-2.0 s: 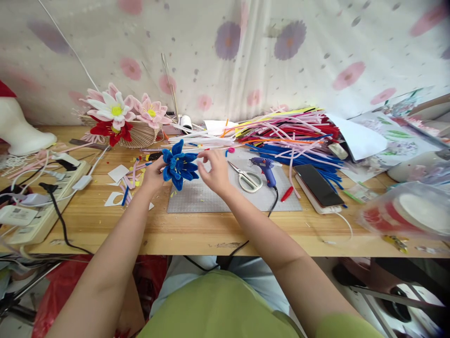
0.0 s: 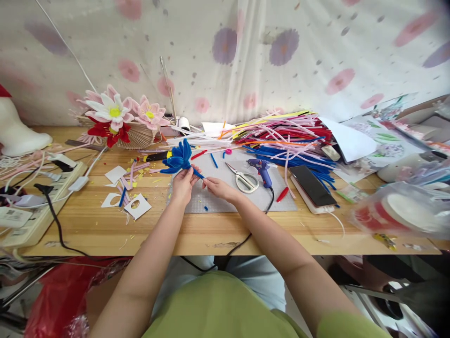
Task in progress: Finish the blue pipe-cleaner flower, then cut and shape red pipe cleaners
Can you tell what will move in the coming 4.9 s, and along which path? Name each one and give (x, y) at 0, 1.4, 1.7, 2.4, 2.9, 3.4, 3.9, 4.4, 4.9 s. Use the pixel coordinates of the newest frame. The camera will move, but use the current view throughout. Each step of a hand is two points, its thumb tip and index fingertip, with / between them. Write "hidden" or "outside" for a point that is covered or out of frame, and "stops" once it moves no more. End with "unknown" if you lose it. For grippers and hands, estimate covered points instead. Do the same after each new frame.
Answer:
blue pipe-cleaner flower: (180, 159) (181, 160) (173, 170) (159, 172) (161, 165) (158, 167) (162, 168) (172, 148) (176, 166)
left hand: (194, 165)/(194, 166) (204, 173)/(202, 170) (203, 171)/(199, 171) (203, 169)/(197, 169) (193, 163)/(194, 170) (198, 168)/(196, 171) (183, 162)/(187, 168) (187, 160)/(183, 167) (182, 181)/(178, 184)
right hand: (201, 179)/(202, 188) (204, 178)/(207, 187) (202, 175)/(205, 185) (204, 178)/(205, 187) (205, 181)/(207, 188) (205, 178)/(210, 187) (211, 178)/(211, 188) (214, 174)/(212, 174) (236, 174)/(233, 175)

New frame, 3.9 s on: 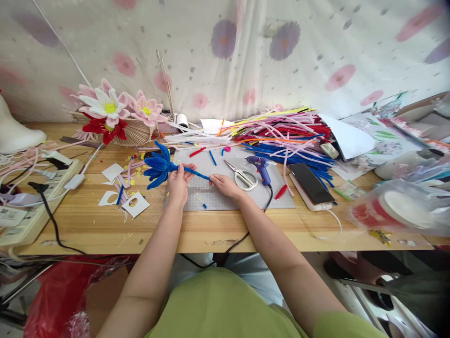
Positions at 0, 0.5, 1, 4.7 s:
blue pipe-cleaner flower: (160, 166) (170, 145) (174, 164) (173, 170)
left hand: (181, 160)/(185, 166) (186, 157)/(182, 164) (181, 179)/(177, 182) (174, 153)/(181, 153)
right hand: (210, 176)/(210, 186) (213, 171)/(210, 172) (235, 171)/(232, 173) (193, 177)/(194, 182)

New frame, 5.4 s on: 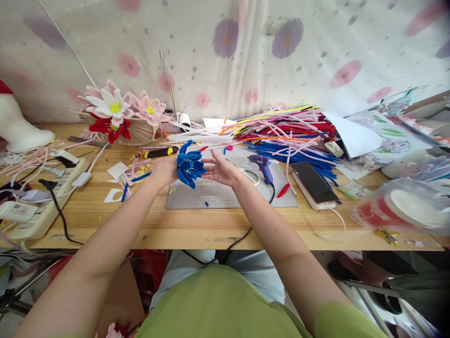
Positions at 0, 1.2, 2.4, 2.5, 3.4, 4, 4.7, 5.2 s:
blue pipe-cleaner flower: (188, 165) hidden (188, 166) (191, 167) (190, 157) (181, 140) (169, 151) (185, 173)
right hand: (212, 149)/(200, 160) (202, 141)/(189, 153) (186, 178)/(177, 164) (191, 168)/(183, 153) (200, 170)/(203, 136) (208, 158)/(207, 157) (191, 171)/(192, 175) (200, 173)/(199, 174)

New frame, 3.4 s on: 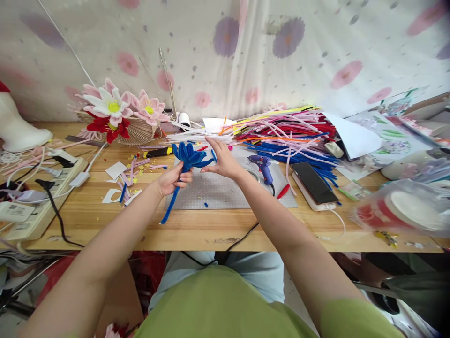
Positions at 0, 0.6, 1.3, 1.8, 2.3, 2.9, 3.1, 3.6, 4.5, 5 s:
blue pipe-cleaner flower: (190, 158) (180, 140) (168, 151) (184, 173) (162, 172) (155, 167) (153, 164) (164, 144) (196, 138) (204, 127)
left hand: (186, 159)/(190, 169) (185, 157)/(179, 156) (194, 153)/(183, 158) unknown
right hand: (200, 170)/(203, 136) (208, 159)/(207, 157) (191, 171)/(191, 175) (200, 174)/(199, 174) (191, 179)/(192, 180) (203, 182)/(198, 178) (199, 182)/(196, 181) (194, 187)/(193, 177) (191, 166)/(194, 161) (192, 155)/(197, 152)

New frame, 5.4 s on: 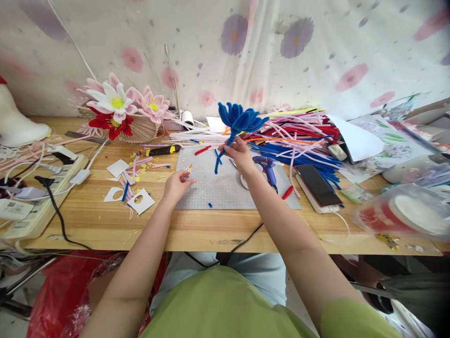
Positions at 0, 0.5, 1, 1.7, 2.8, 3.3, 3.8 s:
blue pipe-cleaner flower: (240, 121) (254, 134) (245, 132) (240, 126) (239, 126) (205, 132) (164, 144)
left hand: (197, 181)/(193, 175) (229, 186)/(227, 174) (184, 170)/(178, 162) (196, 174)/(193, 164) (211, 172)/(212, 163) (189, 165)/(184, 153) (184, 149)/(184, 149)
right hand: (223, 146)/(227, 144) (237, 154)/(239, 151) (231, 154)/(233, 151) (225, 151)/(228, 148) (225, 150)/(229, 147) (207, 159)/(205, 154) (188, 170)/(190, 170)

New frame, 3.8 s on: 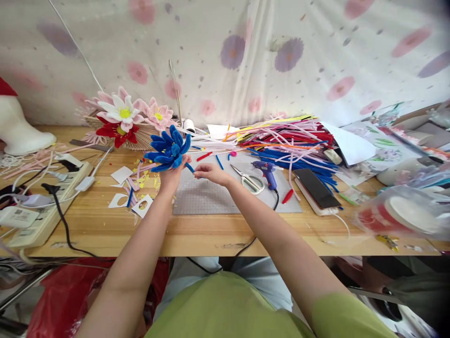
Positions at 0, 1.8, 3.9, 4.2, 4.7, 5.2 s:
blue pipe-cleaner flower: (169, 150) (140, 127) (173, 76) (174, 98) (172, 103) (179, 75)
woven basket of pink, white and red flowers: (135, 125) (135, 125) (130, 117) stops
left hand: (189, 155)/(188, 155) (159, 138)/(154, 140) (156, 120)/(148, 121) (141, 121)/(136, 117) (131, 108)/(131, 108) (129, 116)/(131, 112)
right hand: (192, 175)/(194, 176) (164, 154)/(168, 135) (183, 82)/(183, 81) (181, 97)/(181, 97) (176, 103)/(177, 105) (193, 72)/(189, 83)

